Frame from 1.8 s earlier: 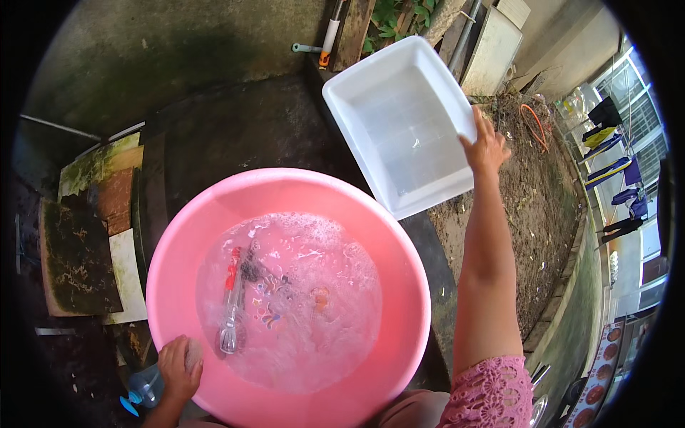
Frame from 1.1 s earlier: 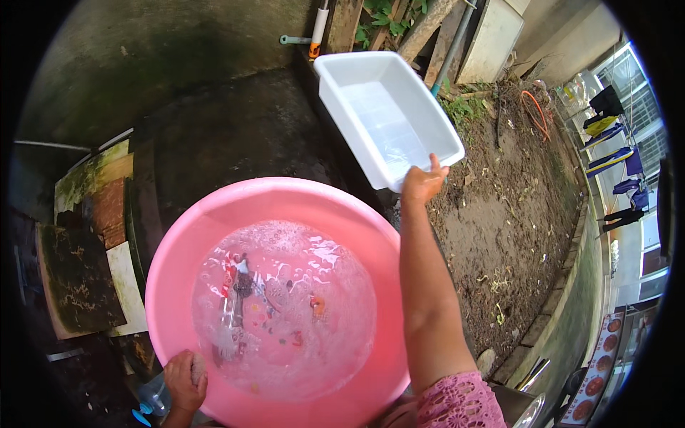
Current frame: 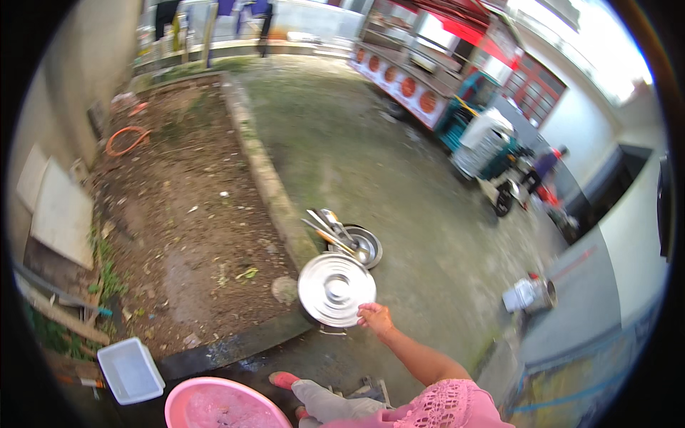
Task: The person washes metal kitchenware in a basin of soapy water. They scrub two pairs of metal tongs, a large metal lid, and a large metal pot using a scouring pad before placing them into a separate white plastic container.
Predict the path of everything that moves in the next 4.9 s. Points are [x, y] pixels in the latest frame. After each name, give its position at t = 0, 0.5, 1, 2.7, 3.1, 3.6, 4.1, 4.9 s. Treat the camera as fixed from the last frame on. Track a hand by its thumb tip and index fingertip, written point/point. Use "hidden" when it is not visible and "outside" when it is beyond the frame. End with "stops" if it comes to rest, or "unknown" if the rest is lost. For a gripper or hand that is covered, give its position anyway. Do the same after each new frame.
round beige scouring pad: hidden hidden hidden [487, 253] [468, 284] [407, 329] [312, 365] outside
left hand: outside [182, 393]/[186, 388] unknown
right hand: [360, 312]/[359, 310] [461, 351]/[459, 350] [485, 322]/[483, 323] [508, 346]/[507, 347] [505, 344]/[505, 343] [489, 337]/[488, 334] [492, 338]/[491, 337] [449, 334]/[450, 329]

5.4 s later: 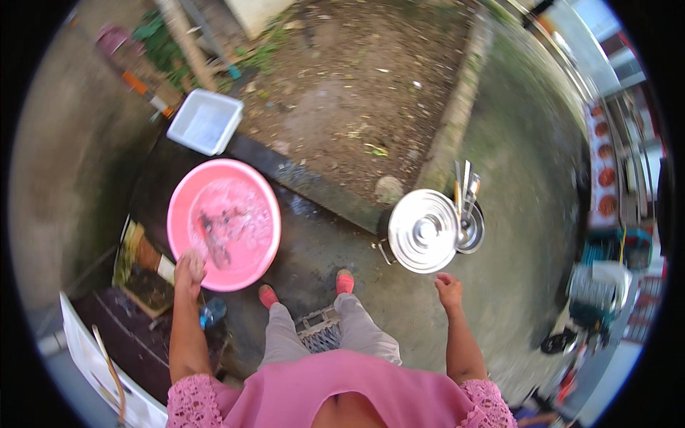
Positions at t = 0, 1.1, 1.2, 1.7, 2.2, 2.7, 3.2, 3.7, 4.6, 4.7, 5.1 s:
round beige scouring pad: [195, 265] [215, 261] [219, 259] [218, 245] [200, 252] [188, 255] [208, 255] [197, 247] [250, 227] [236, 222] [216, 221]
long metal tongs: hidden [223, 222] [223, 222] [223, 222] [223, 222] [223, 222] [224, 219] [216, 219] [235, 223] [236, 229] [233, 228]
small wooden folding stool: [319, 330] [319, 330] [319, 330] [315, 333] [298, 299] stops
left hand: [185, 256]/[188, 251] [211, 258]/[212, 256] [215, 255]/[216, 253] [212, 241]/[217, 238] [194, 250]/[193, 244] [188, 255]/[185, 249] [210, 256]/[204, 251] [197, 245]/[193, 242] [250, 222]/[247, 216] [241, 219]/[240, 216] [221, 215]/[220, 212]
right hand: [436, 281]/[439, 276] [348, 271]/[348, 265] [350, 294]/[350, 289] [346, 292]/[346, 291] [338, 252]/[340, 254] [256, 203]/[257, 200] [229, 230]/[228, 217] [217, 221]/[218, 215] [260, 234]/[253, 231] stops

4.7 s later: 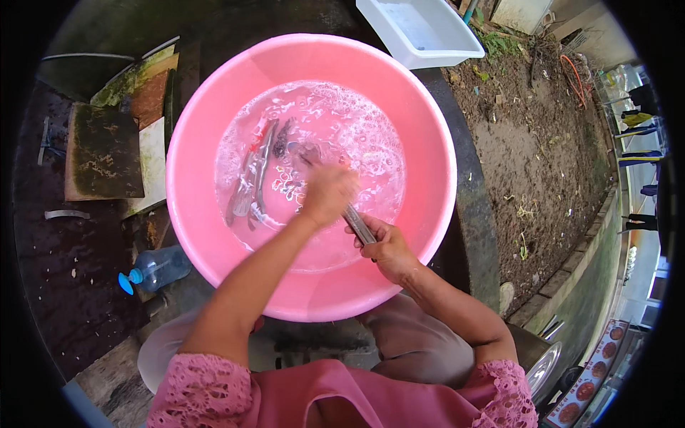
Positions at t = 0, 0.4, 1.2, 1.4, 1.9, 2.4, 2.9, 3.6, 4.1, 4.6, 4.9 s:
round beige scouring pad: [340, 184] [304, 147] [256, 132] [341, 204] [305, 163] [261, 141] [336, 181] [306, 140] [319, 173] [281, 148] [341, 203]
long metal tongs: [342, 203] [339, 197] [333, 184] [346, 168] [341, 178] [330, 179] [348, 160] [336, 195] [334, 195] [330, 198] [341, 172]
left hand: [356, 189]/[355, 183] [326, 147]/[324, 141] [266, 130]/[265, 128] [354, 210]/[353, 191] [320, 163]/[320, 167] [262, 134]/[267, 134] [351, 184]/[335, 160] [320, 142]/[318, 137] [330, 177]/[330, 162] [286, 143]/[283, 133] [353, 208]/[350, 190]
right hand: [362, 250]/[351, 225] [375, 256]/[360, 219] [384, 257]/[368, 223] [382, 246]/[370, 226] [393, 258]/[375, 222] [389, 257]/[369, 234] [363, 240]/[363, 211] [361, 267]/[355, 232] [369, 260]/[357, 223] [376, 268]/[360, 235] [382, 249]/[363, 221]

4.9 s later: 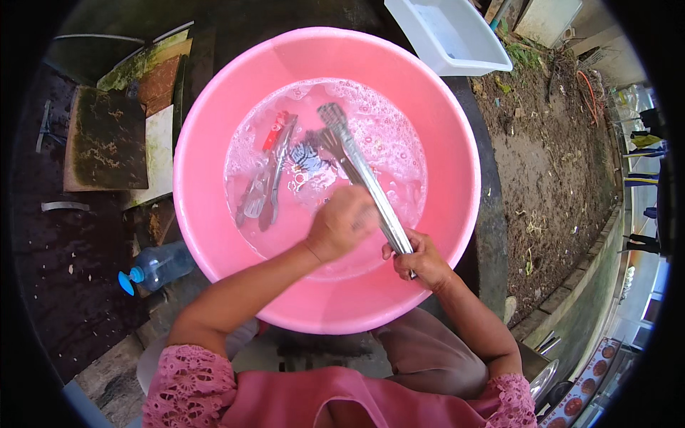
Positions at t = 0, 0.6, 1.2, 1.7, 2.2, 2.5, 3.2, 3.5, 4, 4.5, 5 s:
round beige scouring pad: [362, 214] [298, 154] [300, 166] [363, 232] [345, 206] [375, 215] [298, 144] [211, 155] [205, 184] stops
long metal tongs: [366, 182] [358, 203] [355, 203] [351, 187] [356, 188] [347, 180] [340, 197] [357, 168] [347, 155] [448, 31] [434, 28]
left hand: [374, 220]/[372, 201] [325, 162]/[326, 151] [311, 167]/[308, 160] [380, 235]/[380, 226] [352, 213]/[360, 200] [379, 214]/[388, 202] [309, 143]/[309, 134] [212, 162]/[212, 140] [207, 194]/[202, 172] stops
right hand: [401, 265]/[383, 233] [407, 284]/[389, 258] [404, 284]/[385, 253] [392, 258]/[378, 242] [391, 250]/[381, 228] [384, 246]/[376, 225] [373, 260]/[368, 239] [385, 205]/[393, 189] [376, 202]/[381, 187] [484, 101]/[479, 94] [417, 54]/[422, 40]

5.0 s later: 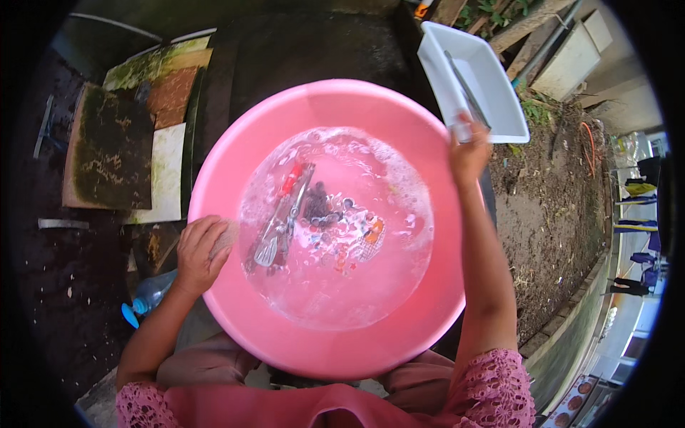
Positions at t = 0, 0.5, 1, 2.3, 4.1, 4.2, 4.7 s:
round beige scouring pad: [224, 238] [226, 236] [225, 237] [395, 297] [337, 226] [355, 269] [308, 212]
metal tongs with wide slotted tips: [283, 219] [287, 222] [327, 237] [391, 295] [383, 283] [381, 278] [356, 294]
left hand: [226, 248]/[222, 225] [229, 246]/[225, 221] [230, 247]/[225, 221] [401, 300]/[416, 285] [374, 289]/[381, 285] [369, 278]/[376, 271] [320, 220]/[322, 206]
right hand: [453, 127]/[461, 114] [294, 208]/[291, 200] [345, 259]/[352, 249] [382, 328]/[377, 302] [393, 331]/[384, 307] [392, 327]/[382, 298] [387, 337]/[374, 300]

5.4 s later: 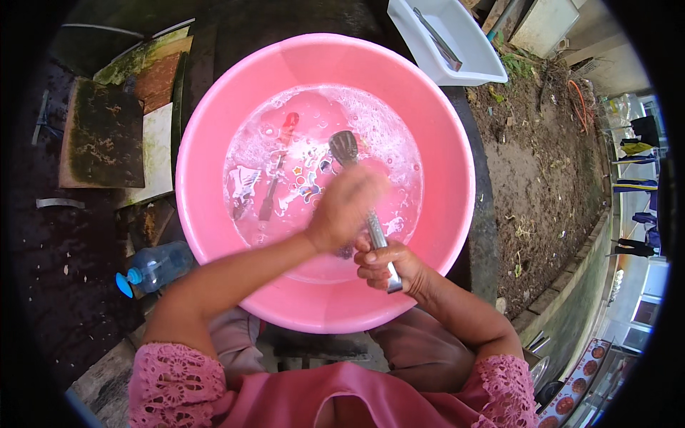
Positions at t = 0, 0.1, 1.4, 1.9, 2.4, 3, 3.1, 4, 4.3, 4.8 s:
round beige scouring pad: [364, 189] [384, 226] [276, 145] [326, 180] [333, 208] [307, 181] [358, 228] [318, 201] [301, 197] [265, 165]
metal tongs with wide slotted tips: [368, 212] [366, 200] [344, 189] [347, 180] [342, 187] [356, 188] [350, 176] [331, 187] [321, 197] [328, 203]
left hand: [372, 200]/[380, 181] [388, 241]/[399, 223] [286, 140]/[287, 139] [345, 202]/[347, 192] [340, 210]/[350, 205] [320, 189]/[325, 176] [357, 232]/[368, 220] [328, 200]/[330, 197] [319, 190]/[321, 185] [279, 167]/[279, 162]
right hand: [364, 264]/[370, 256] [364, 266]/[371, 255] [374, 242]/[372, 241] [385, 222]/[371, 242] [384, 233]/[374, 248] [394, 214]/[377, 240] [393, 206]/[374, 235] [370, 227]/[362, 240] [365, 241]/[360, 248] [370, 240]/[366, 253]

